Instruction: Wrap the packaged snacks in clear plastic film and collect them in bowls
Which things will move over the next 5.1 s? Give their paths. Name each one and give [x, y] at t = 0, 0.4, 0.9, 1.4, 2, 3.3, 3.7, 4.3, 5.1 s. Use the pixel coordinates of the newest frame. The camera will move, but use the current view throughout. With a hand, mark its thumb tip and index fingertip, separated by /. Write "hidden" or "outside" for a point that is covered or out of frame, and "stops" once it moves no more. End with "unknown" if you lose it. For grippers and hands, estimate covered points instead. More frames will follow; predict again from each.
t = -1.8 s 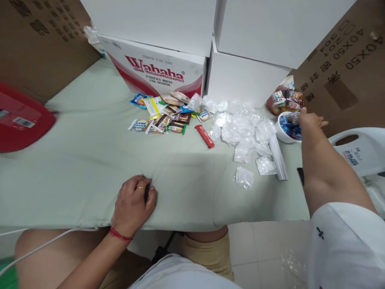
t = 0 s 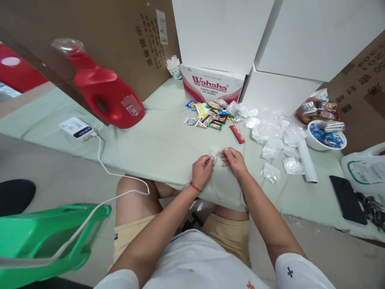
clear plastic film sheet: [217, 156] [215, 158] [215, 153] [217, 156] [210, 158] [227, 154] [215, 152] [197, 155] [220, 166]
left hand: [215, 158]/[215, 162] [213, 158]/[215, 159] [212, 150]/[209, 158] [210, 155]/[208, 159] [205, 151]/[204, 159] [211, 152]/[205, 155] [188, 153]/[181, 155] [178, 150]/[173, 153] [198, 149]/[193, 153]
right hand: [222, 150]/[220, 155] [217, 157]/[219, 157] [221, 155]/[225, 155] [224, 151]/[225, 150] [217, 162]/[217, 157] [249, 142]/[253, 149] [247, 143]/[249, 147] [209, 158]/[207, 159] [244, 147]/[244, 153]

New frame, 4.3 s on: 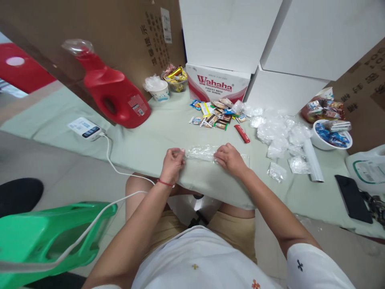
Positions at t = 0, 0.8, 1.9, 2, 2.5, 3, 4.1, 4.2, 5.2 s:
clear plastic film sheet: [203, 154] [227, 165] [223, 166] [224, 167] [226, 166] [225, 160] [219, 164] stops
brown snack packet with green ends: [221, 125] [221, 125] [221, 125] [221, 125] [221, 125] [221, 125] [212, 118] [210, 120] [220, 126]
left hand: [186, 150]/[180, 152] [205, 148]/[200, 152] [200, 145]/[197, 147] [202, 142]/[198, 139] [213, 146]/[203, 145] [195, 133]/[192, 135] [211, 151]/[212, 141] stops
right hand: [216, 158]/[214, 159] [251, 147]/[250, 152] [240, 146]/[245, 151] [240, 147]/[244, 151] [245, 144]/[245, 148] [249, 142]/[250, 146] [219, 125]/[216, 118] [214, 123]/[205, 120] [220, 136]/[220, 129]

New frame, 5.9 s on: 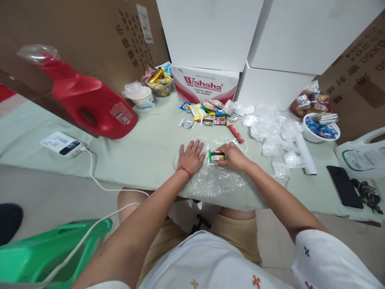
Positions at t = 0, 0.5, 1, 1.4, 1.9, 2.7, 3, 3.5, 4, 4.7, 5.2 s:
clear plastic film sheet: [215, 170] [215, 170] [215, 170] [215, 170] [215, 170] [219, 166] [217, 155] [216, 153] [222, 154] [216, 159] [209, 160]
white and blue snack packet: [186, 124] [186, 124] [184, 128] [221, 147] [217, 159] [217, 159] [217, 159] [217, 159] [221, 156] [217, 160] [215, 159]
left hand: [204, 152]/[204, 143] [204, 152]/[205, 143] [204, 152]/[204, 143] [204, 153]/[205, 143] [197, 146]/[200, 141] [194, 187]/[198, 188] [191, 156]/[192, 158] [191, 142]/[193, 137] [216, 159]/[222, 155] [212, 163]/[222, 160] [195, 149]/[190, 153]
right hand: [216, 165]/[215, 154] [207, 149]/[208, 140] [189, 131]/[187, 126] [222, 154]/[218, 143] [235, 168]/[232, 164] [252, 185]/[249, 186] [248, 154]/[247, 155] [239, 152]/[241, 155] [222, 137]/[221, 132] [219, 161]/[211, 154] [220, 163]/[212, 164]

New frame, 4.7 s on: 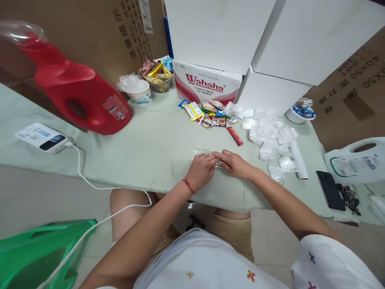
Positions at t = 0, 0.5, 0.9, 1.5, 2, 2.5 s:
clear plastic film sheet: [217, 161] [210, 163] [217, 162] [224, 162] [228, 163] [233, 168]
brown snack packet with green ends: hidden [212, 163] [215, 162] [219, 161] [223, 160] hidden
white and blue snack packet: [217, 162] [214, 161] [216, 161] [220, 160] [227, 165] [231, 168]
left hand: [212, 166]/[221, 162] [195, 150]/[190, 154] [212, 151]/[211, 155] [217, 155]/[208, 147] [226, 162]/[220, 157] [226, 168]/[231, 164]
right hand: [219, 164]/[211, 156] [220, 166]/[211, 165] [220, 168]/[210, 158] [229, 158]/[229, 150] [233, 170]/[235, 170] [236, 164]/[232, 168]

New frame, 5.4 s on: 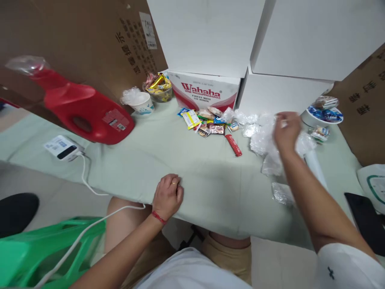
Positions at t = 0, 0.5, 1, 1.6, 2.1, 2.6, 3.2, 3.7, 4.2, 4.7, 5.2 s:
white paper bowl with teal print: [142, 104] [142, 104] [146, 104] [239, 149] [280, 97] [328, 100] [257, 200] outside [348, 100] stops
pink snack in clear wrapper: [150, 80] [150, 80] [150, 80] [150, 80] [150, 80] [150, 80] [150, 80] [150, 80] [150, 80] [150, 80] [144, 88]
left hand: [179, 186]/[183, 182] [149, 125]/[143, 119] [156, 107]/[155, 108] [237, 168]/[242, 162] [200, 187]/[200, 177] [199, 194]/[199, 186] [248, 230]/[246, 235] [207, 210]/[213, 204] [170, 178]/[172, 176] [165, 113]/[162, 104] [166, 106]/[164, 102]

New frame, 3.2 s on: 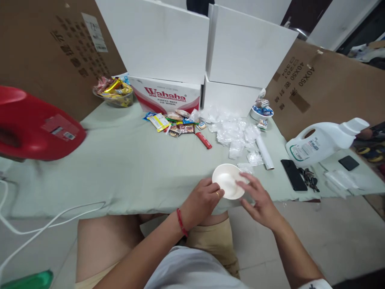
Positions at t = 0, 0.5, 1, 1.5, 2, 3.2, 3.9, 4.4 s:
white paper bowl with teal print: [229, 181] [293, 90] [273, 101] stops
clear plastic bowl: [118, 96] [118, 96] [118, 96] [118, 96] [110, 97] [131, 125] [181, 112] [162, 75]
bunch of yellow and red snack packets: [116, 88] [116, 88] [116, 88] [116, 88] [112, 91] [149, 136] [169, 135] [169, 135]
pink snack in clear wrapper: [103, 84] [103, 84] [103, 84] [103, 84] [96, 92] [106, 167] stops
left hand: [221, 194]/[221, 200] [187, 194]/[191, 189] [145, 176]/[148, 174] [128, 117]/[123, 109] [127, 111]/[123, 107] [125, 125]/[119, 128] [175, 112]/[173, 114] [166, 106]/[176, 116]
right hand: [240, 196]/[235, 183] [280, 105]/[287, 99] [238, 176]/[235, 175] [233, 194]/[229, 183] unknown

